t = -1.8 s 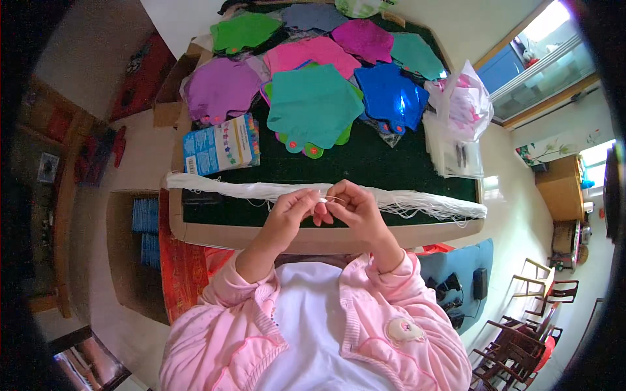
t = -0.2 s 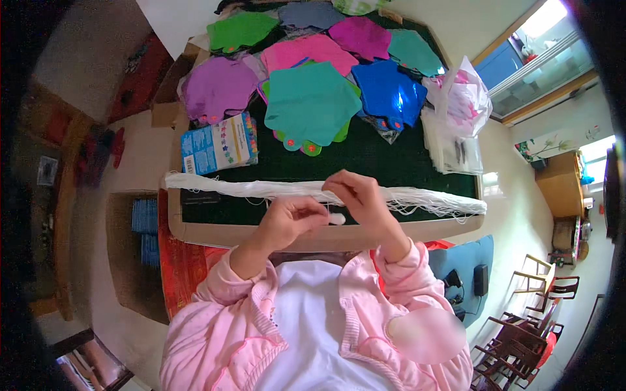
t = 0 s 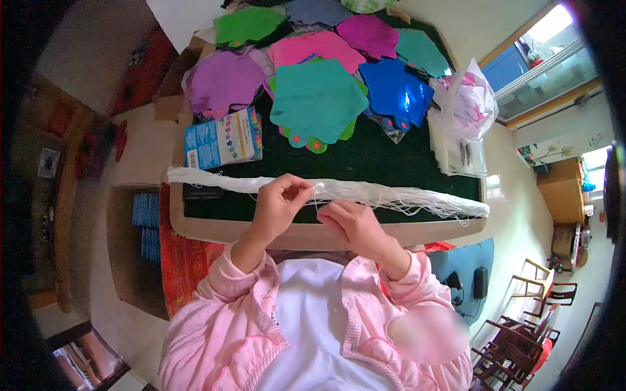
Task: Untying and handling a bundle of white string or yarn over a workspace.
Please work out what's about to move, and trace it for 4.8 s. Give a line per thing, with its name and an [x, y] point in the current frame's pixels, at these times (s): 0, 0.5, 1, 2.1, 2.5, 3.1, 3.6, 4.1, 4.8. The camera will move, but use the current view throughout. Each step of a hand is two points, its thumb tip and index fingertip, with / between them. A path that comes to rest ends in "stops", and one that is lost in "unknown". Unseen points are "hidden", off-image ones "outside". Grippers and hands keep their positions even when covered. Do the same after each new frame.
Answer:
small coil of white string: [318, 189] [323, 208] [320, 198] [318, 202] [330, 218] [415, 134] stops
left hand: [312, 194]/[312, 192] [317, 211]/[317, 207] [315, 202]/[314, 199] [317, 204]/[313, 201] [321, 218]/[323, 215] [311, 191]/[314, 186] [315, 200]/[315, 197] [335, 190]/[336, 182] [367, 189]/[365, 183]
right hand: [329, 213]/[326, 208] [324, 231]/[324, 224] [323, 215]/[318, 206] [328, 204]/[329, 200] [333, 206]/[332, 210] [417, 138]/[421, 136] [385, 187]/[387, 186] [389, 191]/[391, 188] [375, 190]/[377, 187]

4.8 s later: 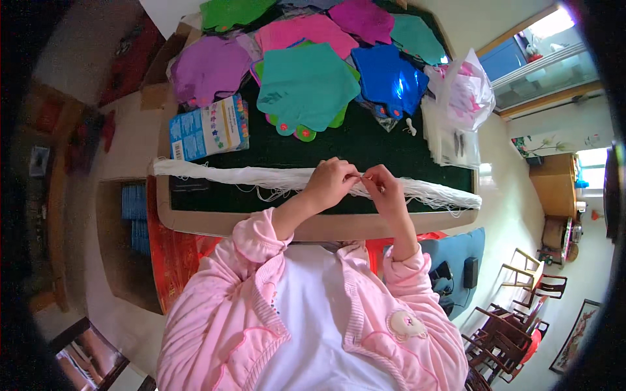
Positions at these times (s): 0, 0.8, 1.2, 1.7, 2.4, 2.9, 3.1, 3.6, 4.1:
small coil of white string: [361, 176] [295, 155] [273, 146] [292, 164] [326, 196] [314, 181] [289, 160] [319, 175] [327, 182]
left hand: [358, 180]/[356, 173] [269, 152]/[268, 151] [248, 137]/[252, 135] [342, 136]/[346, 136] [316, 193]/[325, 189] [305, 182]/[307, 178] [281, 159]/[281, 154] [311, 182]/[322, 184] [316, 183]/[325, 190]
right hand: [367, 181]/[368, 178] [372, 179]/[371, 157] [367, 189]/[373, 150] [277, 169]/[276, 165] [326, 210]/[332, 154] [356, 189]/[363, 147] [324, 194]/[318, 181] [340, 171]/[336, 171] [335, 181]/[330, 177]

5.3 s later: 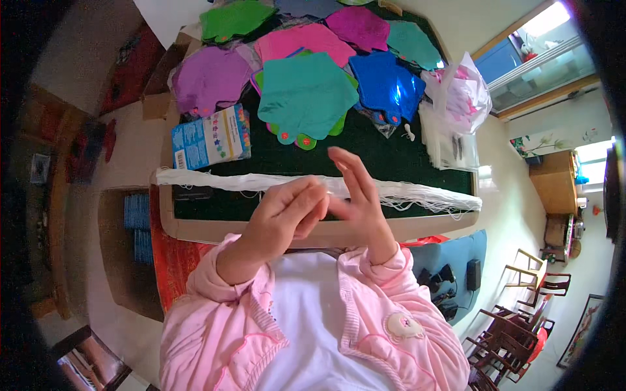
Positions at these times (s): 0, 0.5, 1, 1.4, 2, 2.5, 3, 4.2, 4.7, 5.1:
small coil of white string: [327, 194] [324, 185] [192, 272] [322, 173] [323, 188] [316, 179] [327, 193] [305, 175] [317, 189] [309, 166]
left hand: [317, 184]/[318, 216] [315, 182]/[325, 201] [164, 288]/[232, 294] [312, 166]/[318, 193] [320, 190]/[329, 214] [304, 179]/[315, 212] [317, 190]/[331, 201] [295, 171]/[314, 199] [310, 184]/[328, 186] [309, 169]/[323, 170]
right hand: [334, 181]/[330, 159] [330, 180]/[327, 177] [325, 191]/[326, 184] [319, 197]/[319, 161] [326, 179]/[324, 178] [330, 172]/[325, 153] [335, 186]/[329, 186] [337, 188]/[325, 158] [334, 187]/[331, 182] [316, 208]/[313, 207]

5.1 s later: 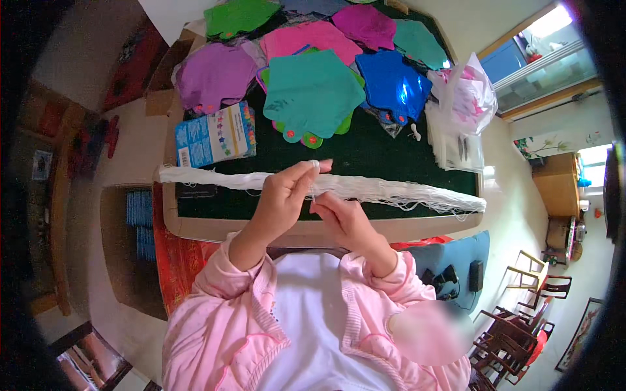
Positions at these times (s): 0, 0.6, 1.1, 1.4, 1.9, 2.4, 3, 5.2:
small coil of white string: [315, 165] [322, 181] [247, 188] [305, 175] [329, 210] [324, 205] [325, 199] [284, 177]
left hand: [315, 169]/[329, 170] [320, 180]/[324, 186] [219, 172]/[232, 207] [293, 161]/[309, 182] [325, 200]/[333, 211] [321, 198]/[326, 222] [323, 199]/[329, 213] [257, 172]/[274, 201]
right hand: [322, 208]/[319, 207] [329, 195]/[327, 194] [345, 165]/[341, 170] [321, 192]/[308, 181] [343, 168]/[334, 171] [337, 197]/[333, 204] [335, 179]/[328, 187] [327, 200]/[321, 188]

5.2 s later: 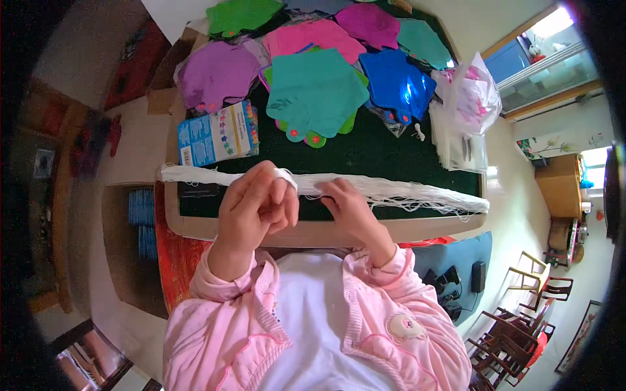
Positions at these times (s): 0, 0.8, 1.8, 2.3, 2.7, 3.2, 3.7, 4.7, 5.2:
small coil of white string: [286, 178] [325, 193] [311, 179] [318, 186] [317, 183] [319, 198] [321, 199] [325, 200] [331, 203]
left hand: [259, 173]/[276, 202] [323, 201]/[340, 210] [306, 181]/[316, 193] [316, 188]/[315, 195] [314, 186]/[314, 195] [314, 181]/[310, 206] [318, 191]/[328, 196] [319, 206]/[318, 203] [324, 208]/[326, 205]
right hand: [330, 199]/[323, 188] [332, 189]/[330, 187] [323, 206]/[320, 202] [321, 208]/[318, 204] [324, 205]/[323, 201] [347, 185]/[341, 166] [329, 206]/[328, 198] [334, 199]/[335, 194] [329, 194]/[331, 189]

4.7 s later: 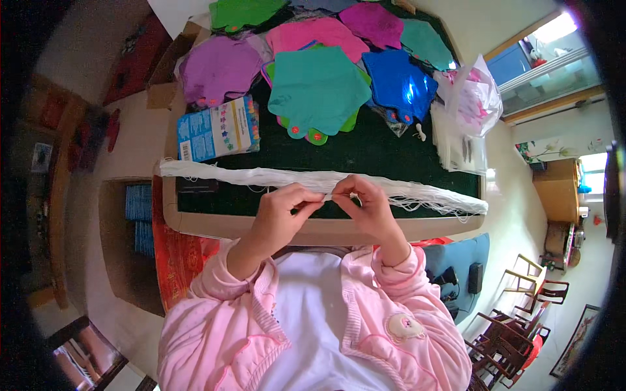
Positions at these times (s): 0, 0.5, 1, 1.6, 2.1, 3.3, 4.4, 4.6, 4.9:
small coil of white string: [327, 197] [333, 201] [333, 210] [326, 197] [327, 166] [427, 130] stops
left hand: [320, 204]/[319, 201] [325, 206]/[327, 203] [325, 207]/[327, 204] [323, 202]/[323, 196] [320, 171]/[319, 175] [305, 193]/[308, 185] [278, 175]/[280, 168] [279, 171]/[280, 162] [268, 171]/[264, 171]
right hand: [335, 198]/[336, 193] [330, 192]/[333, 187] [333, 193]/[334, 186] [334, 201]/[336, 194] [326, 173]/[324, 173] [395, 156]/[396, 151] [363, 180]/[363, 173] [372, 171]/[371, 162] [348, 187]/[344, 181]

